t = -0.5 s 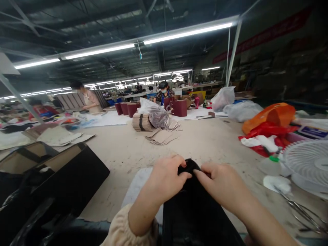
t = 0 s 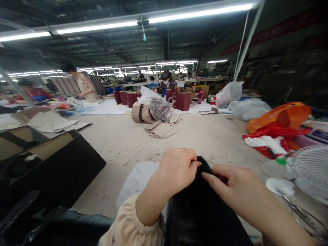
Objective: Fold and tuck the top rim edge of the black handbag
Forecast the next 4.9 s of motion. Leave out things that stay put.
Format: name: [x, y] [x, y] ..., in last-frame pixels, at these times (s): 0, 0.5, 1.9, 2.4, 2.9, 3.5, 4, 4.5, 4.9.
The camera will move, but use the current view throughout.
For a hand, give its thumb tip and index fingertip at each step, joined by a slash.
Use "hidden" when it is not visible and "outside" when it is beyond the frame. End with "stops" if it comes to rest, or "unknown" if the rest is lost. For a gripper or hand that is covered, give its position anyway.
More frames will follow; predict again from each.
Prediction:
black handbag: [201, 213] [211, 213] [205, 207] [202, 206] [197, 207] [197, 205] [195, 210] [195, 207] [198, 206]
left hand: [200, 163]/[196, 166] [201, 169]/[197, 162] [189, 170]/[195, 159] [191, 169]/[194, 163] [188, 169]/[189, 168] [192, 167]/[192, 167] [193, 173]/[196, 174] [191, 164]/[188, 169] [192, 164]/[189, 168]
right hand: [205, 174]/[219, 189] [209, 164]/[207, 167] [207, 161]/[212, 171] [205, 160]/[212, 171] [202, 167]/[201, 165] [207, 168]/[200, 164] [211, 168]/[203, 168] [208, 167]/[201, 168] [208, 164]/[201, 161]

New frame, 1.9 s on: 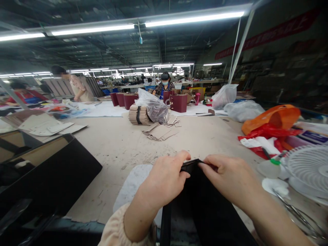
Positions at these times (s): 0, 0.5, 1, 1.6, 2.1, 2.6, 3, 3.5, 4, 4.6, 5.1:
black handbag: [202, 210] [199, 210] [195, 211] [194, 209] [193, 214] [192, 211] [196, 209] stops
left hand: [187, 173]/[192, 162] [188, 172]/[191, 166] [186, 173]/[186, 172] [189, 170]/[189, 171] [190, 176]/[193, 177] [189, 168]/[185, 172] [190, 167]/[187, 172] [192, 168]/[191, 173] [192, 168]/[190, 172] [190, 166]/[186, 169] [193, 166]/[193, 167]
right hand: [203, 164]/[209, 173] [202, 163]/[209, 174] [199, 170]/[198, 168] [204, 171]/[197, 167] [207, 171]/[199, 171] [205, 170]/[198, 170] [205, 167]/[198, 164] [208, 167]/[200, 163] [208, 165]/[199, 163] stops

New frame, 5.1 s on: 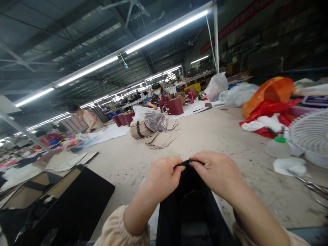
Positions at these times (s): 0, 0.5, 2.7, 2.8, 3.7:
black handbag: [192, 208] [189, 208] [188, 199] [184, 209] [189, 209]
left hand: [182, 167]/[184, 168] [185, 165]/[182, 169] [189, 165]/[189, 166] [190, 174]/[186, 159] [175, 169]/[171, 177]

